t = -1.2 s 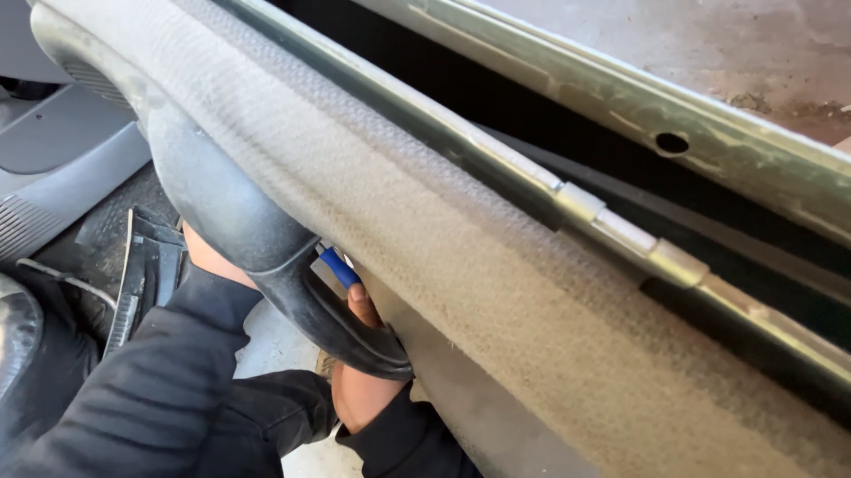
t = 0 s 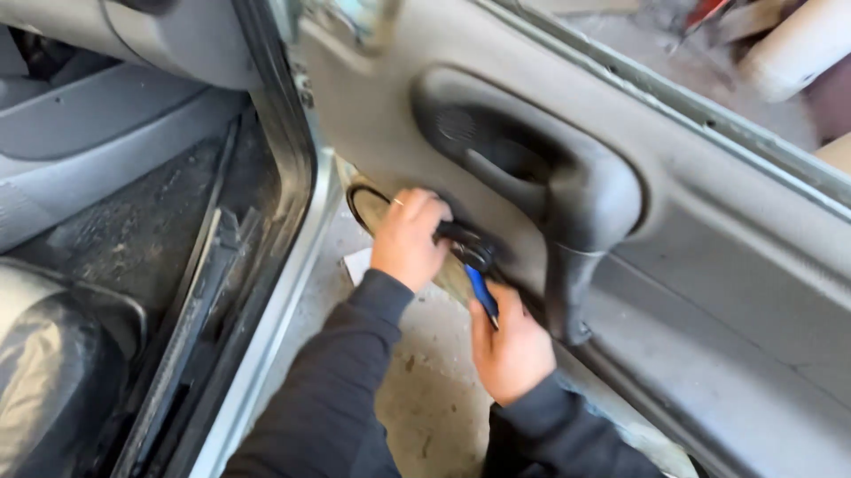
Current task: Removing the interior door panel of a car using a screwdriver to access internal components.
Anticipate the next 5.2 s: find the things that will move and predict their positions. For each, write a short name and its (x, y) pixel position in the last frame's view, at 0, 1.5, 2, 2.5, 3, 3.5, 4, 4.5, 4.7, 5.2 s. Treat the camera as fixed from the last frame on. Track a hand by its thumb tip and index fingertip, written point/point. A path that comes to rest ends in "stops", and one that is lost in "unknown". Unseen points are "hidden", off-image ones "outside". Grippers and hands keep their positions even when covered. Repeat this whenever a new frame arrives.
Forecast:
blue-handled screwdriver: (480, 288) hidden (442, 232) (438, 228) (444, 226) (451, 225) (458, 225) (435, 199) (464, 231) (477, 236)
left hand: (440, 235)/(446, 216) (477, 237)/(461, 238) (482, 242)/(459, 234) (483, 245)/(459, 234) (487, 246)/(463, 234) (491, 248)/(465, 237) (484, 242)/(459, 231) (493, 246)/(471, 232) stops
right hand: (479, 309)/(494, 288) (449, 223)/(466, 222) (453, 224)/(468, 225) (446, 216)/(465, 219) (453, 210)/(465, 213) (468, 226)/(478, 221) (477, 215)/(476, 204) (447, 202)/(462, 200) (491, 244)/(494, 246) (516, 247)/(510, 250)

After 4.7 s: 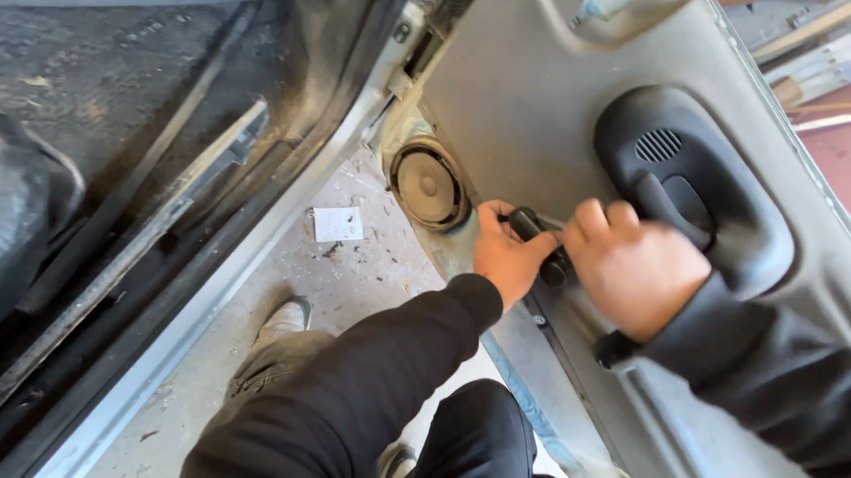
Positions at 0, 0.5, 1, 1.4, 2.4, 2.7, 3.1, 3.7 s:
blue-handled screwdriver: (556, 226) (548, 228) (554, 234) (552, 233) (538, 216) (532, 196) (523, 166) (569, 134)
left hand: (554, 236)/(516, 216) (550, 234)/(510, 216) (551, 235)/(511, 217) (550, 235)/(511, 218) (549, 228)/(510, 214) (549, 226)/(510, 213) (529, 242)/(511, 207) (531, 193)/(529, 178)
right hand: (588, 247)/(594, 249) (592, 249)/(586, 251) (600, 257)/(589, 255) (598, 252)/(586, 251) (583, 230)/(570, 227) (563, 162)/(566, 166) (532, 150)/(527, 152) (589, 125)/(594, 122)

